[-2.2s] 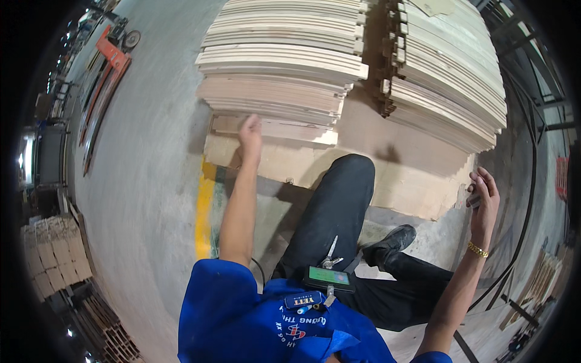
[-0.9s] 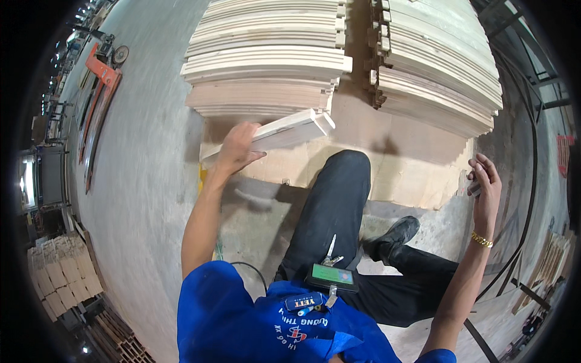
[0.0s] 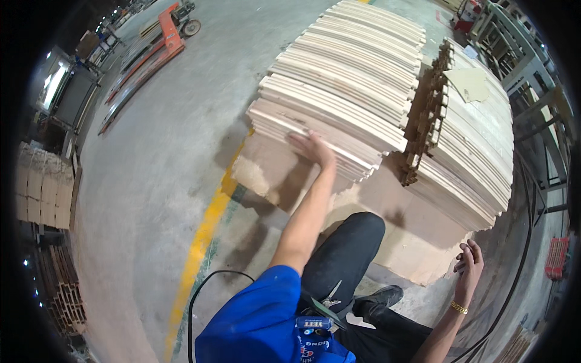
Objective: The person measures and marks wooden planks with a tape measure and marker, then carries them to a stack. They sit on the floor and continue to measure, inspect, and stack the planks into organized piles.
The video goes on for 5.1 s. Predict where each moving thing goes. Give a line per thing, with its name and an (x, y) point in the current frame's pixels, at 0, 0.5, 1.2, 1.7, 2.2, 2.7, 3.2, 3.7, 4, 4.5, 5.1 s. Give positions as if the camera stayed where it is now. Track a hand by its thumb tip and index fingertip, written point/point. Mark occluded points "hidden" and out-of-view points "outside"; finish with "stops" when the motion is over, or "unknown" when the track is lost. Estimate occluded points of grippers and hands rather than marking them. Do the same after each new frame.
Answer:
tape measure with yellow blade: (460, 264) (459, 263) (447, 253) (422, 264) (424, 259) (422, 258) (434, 249) (418, 257) (423, 260) (435, 282) (453, 269)
left hand: (304, 128)/(285, 134) (288, 129)/(278, 132) (343, 135)/(334, 134) (404, 244)/(405, 248) (345, 169)/(348, 169) (311, 134)/(303, 147) (348, 174)/(349, 169) (405, 246)/(409, 250) (391, 225)/(396, 231) (457, 198)/(452, 195) (416, 137)/(410, 127)
right hand: (467, 247)/(468, 239) (461, 245)/(462, 239) (434, 254)/(453, 227) (408, 272)/(420, 249) (413, 262)/(425, 236) (412, 261)/(424, 236) (422, 253)/(433, 247) (407, 260)/(425, 230) (416, 261)/(419, 256) (435, 278)/(433, 278) (454, 268)/(450, 268)

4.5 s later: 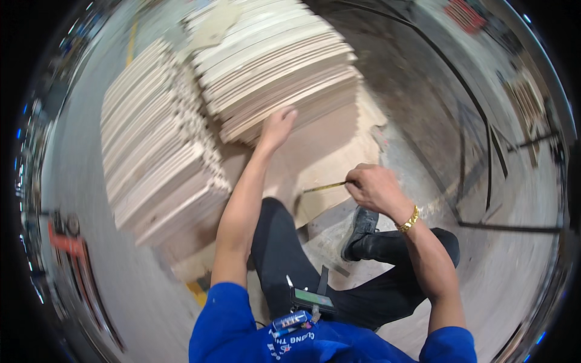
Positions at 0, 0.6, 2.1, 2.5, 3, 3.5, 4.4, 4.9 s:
tape measure with yellow blade: (359, 183) (364, 151) (353, 93) (357, 82) (366, 88) (366, 87) (350, 50) (336, 34)
left hand: (294, 107)/(293, 107) (207, 127)/(201, 125) (326, 93)/(335, 73) (328, 95)/(337, 75) (343, 96)/(348, 80) (344, 87)/(349, 75) (341, 103)/(346, 82) (345, 105)/(347, 84)
right hand: (352, 183)/(354, 182) (361, 152)/(360, 155) (348, 79)/(345, 86) (349, 75)/(346, 82) (361, 74)/(360, 82) (362, 71)/(356, 76) (352, 53)/(342, 52) (341, 35)/(325, 33)

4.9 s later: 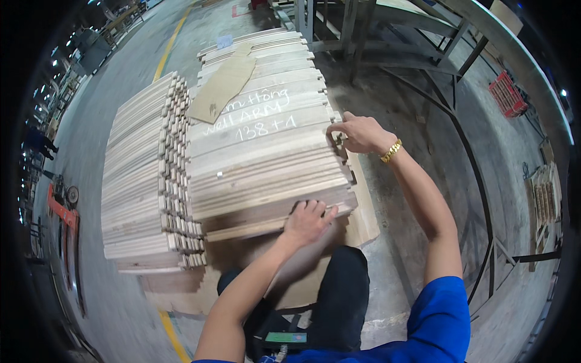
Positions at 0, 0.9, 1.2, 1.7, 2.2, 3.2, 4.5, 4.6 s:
left hand: (327, 225)/(335, 206) (279, 135)/(268, 120) (280, 142)/(269, 123) (282, 150)/(271, 129) (285, 152)/(272, 131) (287, 152)/(275, 130) (279, 117)/(266, 102) (277, 115)/(264, 101)
right hand: (348, 142)/(331, 132) (319, 110)/(314, 106) (313, 97)/(308, 90) (305, 73)/(301, 69) (299, 56)/(294, 56) (280, 38)/(277, 39) (301, 82)/(295, 83) (300, 85)/(295, 85)

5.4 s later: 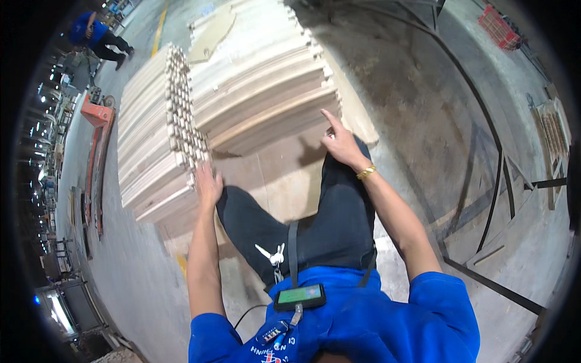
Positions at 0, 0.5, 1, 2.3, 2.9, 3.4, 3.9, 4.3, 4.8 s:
tape measure with yellow blade: (330, 135) (313, 125) (237, 25) (337, 146) (333, 147) (335, 145) (323, 150) (309, 181) (266, 35)
left hand: (219, 172)/(207, 156) (238, 184)/(235, 183) (242, 182)/(238, 182) unknown
right hand: (325, 138)/(324, 111) (310, 126)/(308, 95) (224, 26)/outside (329, 143)/(327, 128) (328, 141)/(327, 126) (328, 139)/(326, 127) (315, 155)/(306, 133) (305, 186)/(298, 179) (260, 38)/(262, 38)

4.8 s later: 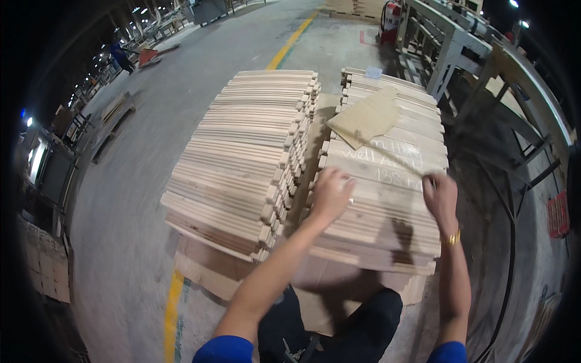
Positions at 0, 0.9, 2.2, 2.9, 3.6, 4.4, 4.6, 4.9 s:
tape measure with yellow blade: (431, 181) (367, 79) (364, 95) (367, 107) (363, 136) (358, 174) (358, 184) (349, 195)
left hand: (353, 183)/(345, 174) (363, 193)/(349, 171) (367, 193)/(352, 174) (368, 184)/(353, 167) (333, 207)/(324, 191) (290, 275)/(278, 271) stops
right hand: (425, 179)/(424, 177) (365, 78)/(365, 81) (362, 94)/(362, 96) (365, 108)/(365, 109) (361, 133)/(364, 136) (355, 174)/(360, 176) (353, 182)/(358, 185) (344, 193)/(350, 196)

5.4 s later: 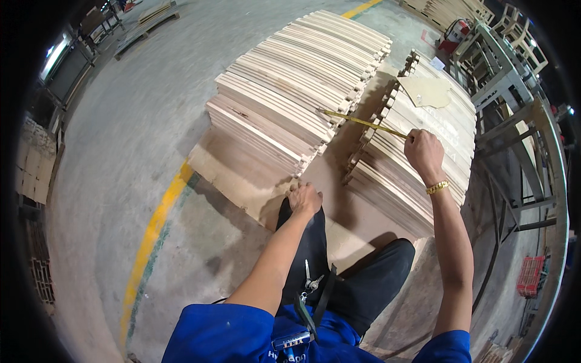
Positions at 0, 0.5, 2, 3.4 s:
tape measure with yellow blade: (413, 139) (414, 159) (359, 239) hidden
left hand: (320, 193)/(309, 188) (321, 193)/(308, 186) (297, 176)/(295, 165) (305, 287)/(320, 284)
right hand: (411, 136)/(412, 141) (409, 159)/(407, 158) (355, 236)/(360, 224) (384, 304)/(382, 297)

